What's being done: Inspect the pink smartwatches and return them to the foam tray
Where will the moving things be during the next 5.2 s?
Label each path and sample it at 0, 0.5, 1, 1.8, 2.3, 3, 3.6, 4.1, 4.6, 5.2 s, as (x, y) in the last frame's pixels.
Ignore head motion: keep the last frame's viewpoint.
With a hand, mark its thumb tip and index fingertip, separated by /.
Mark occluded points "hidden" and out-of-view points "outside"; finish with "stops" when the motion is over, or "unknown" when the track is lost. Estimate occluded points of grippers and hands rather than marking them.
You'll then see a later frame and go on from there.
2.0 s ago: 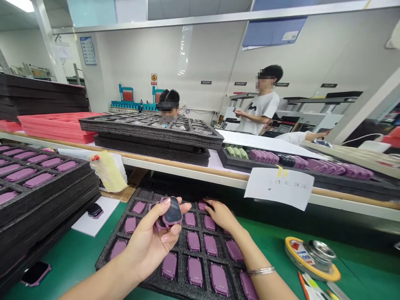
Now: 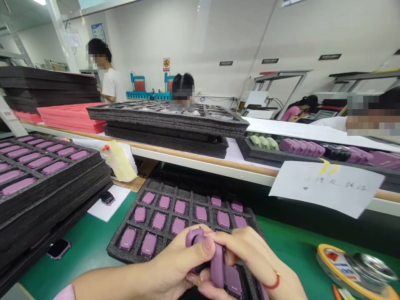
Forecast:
pink smartwatch: (217, 263) (220, 202) (201, 197) (201, 197) (201, 197) (201, 197) (201, 197) (201, 197) (201, 197) hidden
pink smartwatch: (199, 248) (181, 217) (186, 213) (211, 251) (211, 252) (213, 255) (214, 252) (213, 256) (222, 264) (201, 194)
pink smartwatch: (191, 240) (182, 230) (174, 222) (192, 256) (191, 258) (192, 262) (195, 260) (194, 264) (195, 245) (203, 255)
clear screen film: hidden hidden hidden (263, 227) (259, 210) (254, 190) (211, 204) hidden hidden hidden
left hand: (212, 232)/(214, 247) (188, 201)/(191, 207) (184, 192)/(197, 204) (206, 216)/(232, 246) (203, 217)/(235, 248) (207, 219)/(234, 252) (206, 219)/(232, 246) (203, 222)/(229, 251) (209, 230)/(218, 248) (231, 249)/(224, 253)
right hand: (207, 279)/(212, 234) (213, 207)/(213, 195) (207, 189)/(202, 185) (282, 230)/(278, 243) unknown

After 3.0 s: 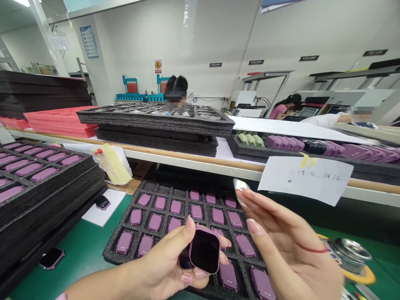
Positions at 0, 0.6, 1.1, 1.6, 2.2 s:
pink smartwatch: (205, 250) (206, 247) (205, 250) (214, 257) (195, 193)
pink smartwatch: (186, 258) (188, 257) (187, 260) (189, 242) (197, 251)
clear screen film: (241, 186) (202, 201) hidden hidden hidden
left hand: (198, 216)/(225, 246) (197, 216)/(223, 240) (194, 219)/(220, 245) (200, 226)/(210, 244) (221, 243)/(217, 248)
right hand: (252, 222)/(251, 199) outside/(214, 200) unknown

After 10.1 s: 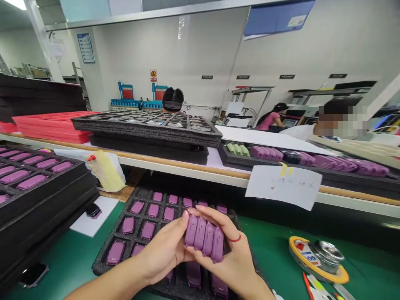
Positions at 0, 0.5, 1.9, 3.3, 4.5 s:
stack of four pink smartwatches: (204, 237) (208, 247) (199, 256) (208, 255) (200, 251)
left hand: (194, 211)/(209, 221) (194, 218)/(210, 231) (219, 282)/(217, 243) (206, 254)/(212, 222) outside/(201, 210)
right hand: (192, 243)/(198, 209) (195, 255)/(208, 205) (223, 261)/(211, 200) (195, 256)/(212, 203) (189, 256)/(200, 210)

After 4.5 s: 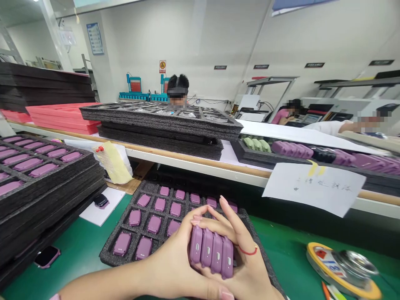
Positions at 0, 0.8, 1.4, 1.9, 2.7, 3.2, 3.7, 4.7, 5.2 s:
stack of four pink smartwatches: (211, 251) (204, 262) (201, 268) (201, 268) (211, 274) stops
orange plastic stick: hidden outside (326, 295) outside outside outside outside outside outside
right hand: (199, 254)/(213, 207) (309, 270)/(290, 259) (309, 286)/(320, 290) outside/(390, 258) (224, 291)/outside (219, 294)/outside (216, 294)/outside (216, 292)/outside (218, 290)/outside

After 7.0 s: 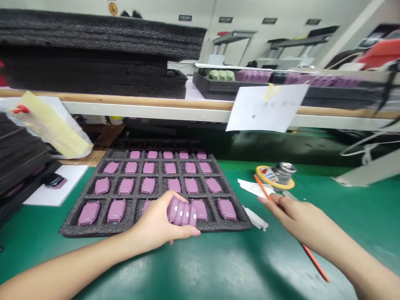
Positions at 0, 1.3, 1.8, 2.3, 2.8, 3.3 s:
orange plastic stick: (265, 192) (272, 212) stops
small white wipe: (256, 219) (295, 163) (230, 189) (185, 215) (180, 223) (180, 224)
left hand: (201, 232)/(183, 207) (194, 231)/(186, 207) (202, 241)/(186, 209) stops
right hand: (262, 195)/(280, 216) (282, 163)/(290, 166) (224, 183)/(222, 184) (190, 214)/(183, 218) stops

